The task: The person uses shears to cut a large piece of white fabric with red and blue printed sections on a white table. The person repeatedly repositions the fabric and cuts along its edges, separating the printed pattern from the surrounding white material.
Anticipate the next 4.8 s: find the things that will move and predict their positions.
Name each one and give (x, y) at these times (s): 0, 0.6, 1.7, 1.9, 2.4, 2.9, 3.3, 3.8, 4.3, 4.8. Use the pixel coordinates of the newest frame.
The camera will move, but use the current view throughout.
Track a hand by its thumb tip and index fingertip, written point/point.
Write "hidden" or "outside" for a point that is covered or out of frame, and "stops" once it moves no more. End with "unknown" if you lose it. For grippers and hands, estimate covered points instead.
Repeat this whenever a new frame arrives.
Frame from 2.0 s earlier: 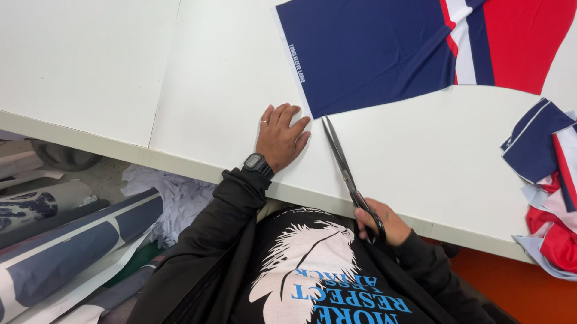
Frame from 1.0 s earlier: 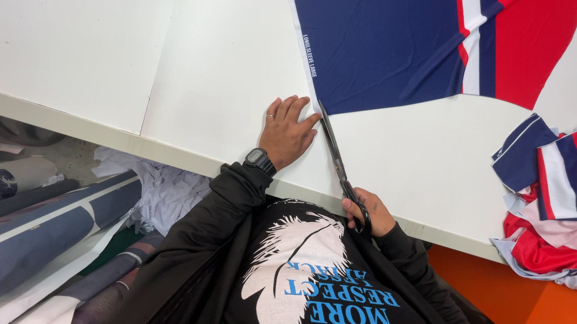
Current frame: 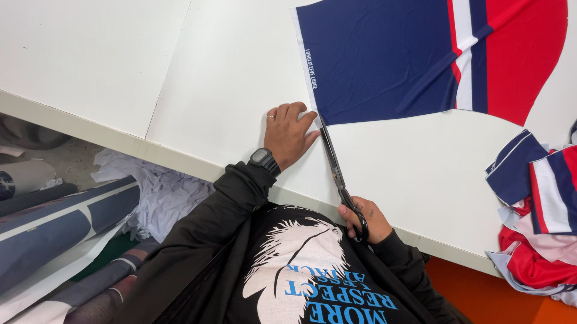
black-handled shears: (338, 178) (336, 168) (334, 164) (332, 158) (332, 154) (330, 152) (326, 153) (326, 146) (324, 144) (325, 129)
left hand: (316, 134)/(314, 119) (317, 124)/(314, 123) (317, 125)/(313, 125) (317, 126)/(312, 126) (317, 127)/(312, 126) (316, 126)/(312, 126) (286, 110)/(283, 91) (302, 112)/(304, 93) stops
right hand: (339, 206)/(345, 216) (338, 195)/(342, 206) (335, 191)/(338, 204) (334, 186)/(338, 199) (331, 181)/(336, 194) (328, 179)/(332, 192) (330, 179)/(332, 194) (327, 172)/(330, 188) (325, 170)/(328, 185) (326, 155)/(330, 173)

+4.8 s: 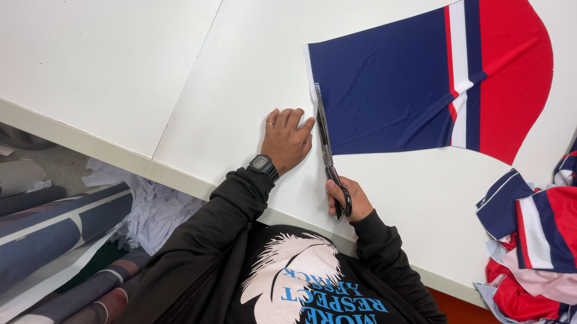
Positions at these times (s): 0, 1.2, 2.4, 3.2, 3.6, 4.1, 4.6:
black-handled shears: (327, 153) (327, 147) (321, 134) (321, 119) (320, 118) (320, 112) (319, 109)
thin white fabric strip: (314, 97) (314, 96) (308, 92) (308, 85) stops
left hand: (308, 136)/(310, 119) (309, 134)/(311, 118) (300, 109)/(304, 86) stops
right hand: (328, 178)/(330, 195) (328, 168)/(330, 184) (320, 156)/(325, 173) (325, 141)/(325, 160) (323, 141)/(325, 157) (325, 132)/(327, 151) (322, 131)/(326, 147)

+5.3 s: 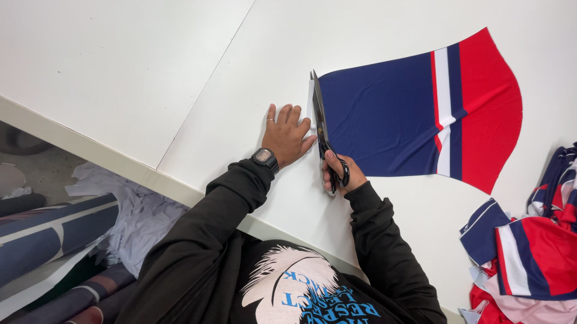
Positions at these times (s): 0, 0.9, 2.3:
black-handled shears: (322, 131) (321, 135) (296, 167)
navy, red and white sleeve fabric: (420, 116) (420, 116) (382, 145)
left hand: (313, 137)/(306, 123) (298, 134)/(294, 125) (220, 172)/(218, 159)
right hand: (329, 150)/(326, 167) (327, 148)/(325, 165) (298, 211)/(307, 204)

